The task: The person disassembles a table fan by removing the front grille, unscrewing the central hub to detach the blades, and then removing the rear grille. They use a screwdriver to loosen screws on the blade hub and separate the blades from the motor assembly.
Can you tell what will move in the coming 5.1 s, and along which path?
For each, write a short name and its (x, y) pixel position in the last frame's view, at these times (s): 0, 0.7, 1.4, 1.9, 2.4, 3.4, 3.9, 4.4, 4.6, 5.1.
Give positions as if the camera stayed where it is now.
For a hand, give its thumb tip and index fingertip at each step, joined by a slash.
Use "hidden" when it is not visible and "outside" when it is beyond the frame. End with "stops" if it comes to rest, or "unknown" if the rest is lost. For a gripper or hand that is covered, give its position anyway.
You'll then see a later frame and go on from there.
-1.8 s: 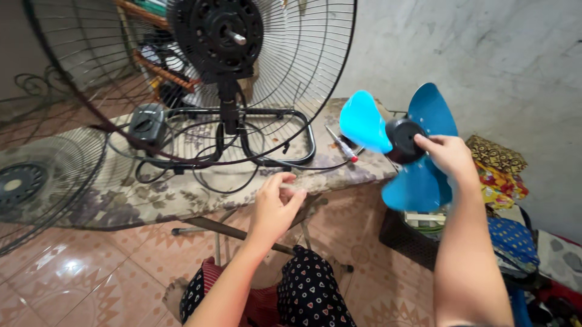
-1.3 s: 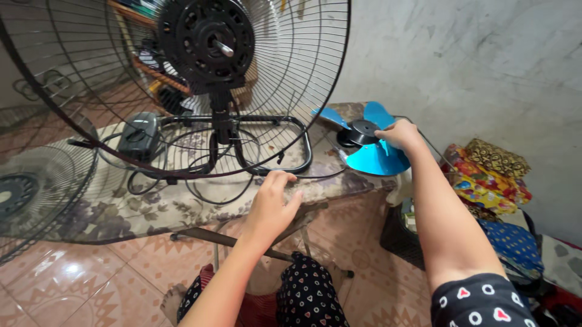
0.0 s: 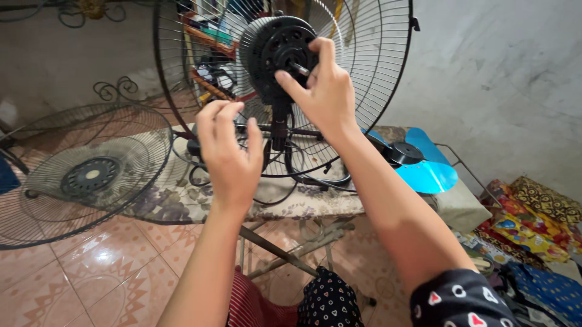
left hand: (250, 122)/(239, 105) (279, 89)/(267, 37) (286, 98)/(268, 40) (295, 88)/(296, 41) (292, 86)/(294, 24) (292, 86)/(291, 47) (276, 81)/(297, 51) (278, 87)/(295, 43) (284, 82)/(284, 43) (276, 81)/(294, 46)
right hand: (282, 77)/(313, 52) (272, 77)/(296, 54) (299, 84)/(285, 34) (329, 84)/(348, 42) (383, 78)/(377, 80) (394, 64)/(387, 68) (394, 61)/(387, 66) stops

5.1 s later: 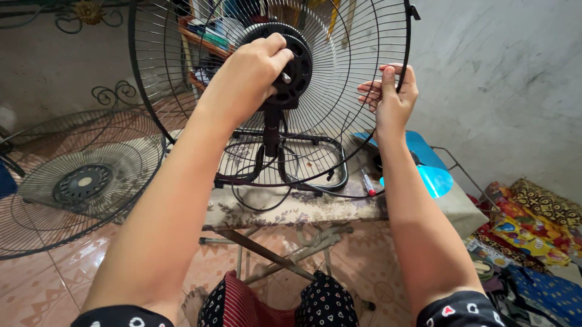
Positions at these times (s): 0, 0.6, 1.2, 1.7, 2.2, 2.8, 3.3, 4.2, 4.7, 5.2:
black wire rear grille: (276, 66) (275, 69) (277, 67) (277, 66) (277, 67) (277, 68) (278, 65) (276, 68) (262, 82) (86, 101)
black grille locking nut: (280, 73) (279, 76) (283, 74) (283, 73) (281, 72) (279, 73) (281, 72) (281, 73) (252, 96) (51, 99)
left hand: (272, 88)/(289, 53) (272, 89)/(291, 54) (288, 98)/(290, 50) (304, 78)/(272, 64) (277, 91)/(283, 57) (276, 89)/(293, 53) (290, 92)/(294, 40) (273, 82)/(286, 50) (269, 128)/(247, 71) (101, 118)/(40, 78)
right hand: (392, 65)/(385, 69) (391, 66)/(384, 71) (390, 67)/(384, 71) (393, 68)/(387, 71) (394, 69)/(388, 73) (396, 72)/(388, 76) (396, 74)/(388, 77) (394, 72)/(386, 75) (398, 89)/(390, 92) (235, 79)/(232, 89)

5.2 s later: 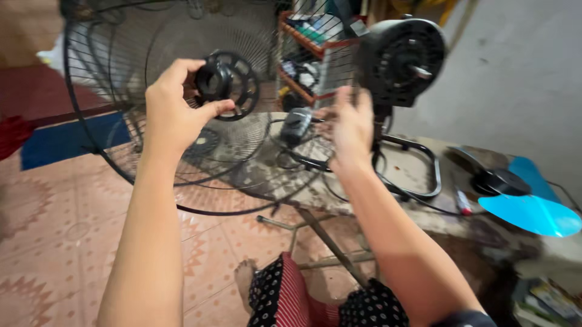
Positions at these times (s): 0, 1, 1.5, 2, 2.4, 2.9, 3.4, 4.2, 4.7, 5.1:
blue three-blade fan propeller: (505, 183) (505, 183) (505, 183) (505, 183) (505, 183) (504, 187) (491, 185) (417, 180) (429, 158) (425, 181)
black wire rear grille: (227, 86) (217, 132) (217, 133) (208, 134) stops
black grille locking nut: (213, 81) (169, 139) (194, 145) (201, 148) (207, 151) (207, 151) (207, 151) hidden hidden hidden
black fan motor and stand: (382, 116) (382, 116) (382, 116) (382, 116) (382, 116) (352, 124) (353, 124) (363, 127) stops
left hand: (236, 102)/(206, 64) (176, 138)/(172, 145) (211, 155)/(188, 144) (262, 130)/(254, 130) (370, 187)/(363, 183) (403, 214)/(390, 201) (409, 207)/(395, 197) (410, 215)/(409, 189) (411, 187)/(412, 164) (409, 214)/(412, 191)
right hand: (347, 86)/(338, 95) (279, 120)/(288, 121) (281, 123)/(289, 108) (318, 173)/(323, 151) (520, 220)/(567, 215) (528, 235)/(526, 224) (512, 232)/(512, 220) (463, 243)/(450, 233) (446, 217)/(449, 216) (461, 215)/(462, 219)

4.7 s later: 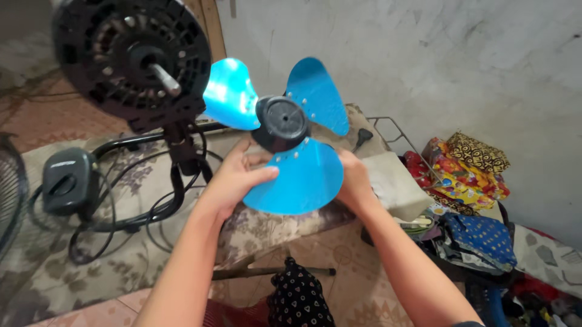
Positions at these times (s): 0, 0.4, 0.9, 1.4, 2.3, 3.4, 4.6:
blue three-blade fan propeller: (282, 123) (289, 145) (292, 150) (299, 158) (300, 158) (295, 157) (295, 157)
clear screwdriver with red cap: hidden (328, 154) (420, 137) (348, 194) (345, 183) (322, 199) (317, 211)
left hand: (276, 171)/(269, 136) (288, 196)/(282, 164) (306, 189)/(291, 168) (310, 195)/(291, 179) (309, 195)/(292, 177) (307, 195)/(289, 180) (307, 192)/(287, 179)
right hand: (323, 171)/(325, 166) (334, 161)/(336, 164) (465, 131)/(457, 129) (360, 170)/(359, 162) (351, 161)/(349, 156) (318, 185)/(326, 169) (332, 186)/(320, 183)

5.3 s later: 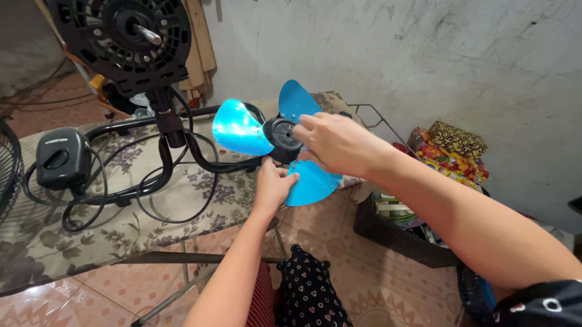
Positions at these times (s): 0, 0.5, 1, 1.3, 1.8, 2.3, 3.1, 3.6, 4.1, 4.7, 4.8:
blue three-blade fan propeller: (284, 136) (284, 135) (282, 139) (283, 140) (283, 144) (301, 125) (323, 113) (354, 90) (379, 97) (372, 105) (370, 108)
clear screwdriver with red cap: (302, 151) (304, 151) (319, 140) (352, 143) (342, 147) (370, 138) (399, 120) (432, 107) (450, 128) (443, 132) (441, 135)
black power cord with plug: (344, 116) (344, 116) (344, 116) (344, 116) (344, 116) (344, 116) (344, 116) (327, 147) (282, 49) (175, 177) (175, 177)
left hand: (297, 174)/(278, 162) (296, 173)/(278, 161) (297, 175)/(281, 169) (290, 175)/(274, 173) (291, 169)/(288, 169) (251, 181)/(259, 172) (267, 179)/(269, 170) (303, 160)/(297, 154) (248, 65)/(245, 69) (239, 102)/(226, 91) (288, 116)/(280, 104)
right hand: (304, 159)/(307, 143) (306, 161)/(295, 137) (334, 140)/(328, 133) (337, 147)/(338, 148) (332, 158)/(332, 161) (352, 147)/(348, 147) (376, 134)/(372, 135) (406, 120)/(401, 121) (422, 136)/(420, 138) (415, 141)/(415, 147) (413, 143)/(412, 148)

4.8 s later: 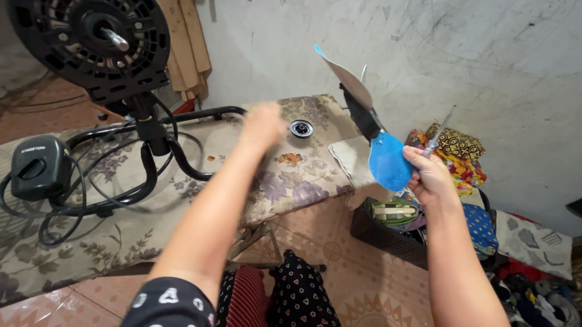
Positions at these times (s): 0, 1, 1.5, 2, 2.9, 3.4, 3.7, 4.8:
blue three-blade fan propeller: (363, 114) (301, 118) (291, 146) (306, 145) stops
clear screwdriver with red cap: (435, 141) (368, 146) (360, 158) (365, 151) (354, 146) (337, 147) stops
round black blade cap: (301, 129) (124, 189) (108, 193) stops
left hand: (280, 122)/(273, 109) (150, 192)/(104, 169) (265, 184)/(251, 173) (263, 185)/(266, 183) (321, 182)/(304, 177) stops
right hand: (407, 149)/(406, 154) (344, 151)/(341, 152) (340, 169)/(338, 171) (351, 161)/(350, 165) (361, 139)/(365, 135) (338, 142)/(345, 135) (332, 142)/(348, 133) (326, 136)/(350, 130)

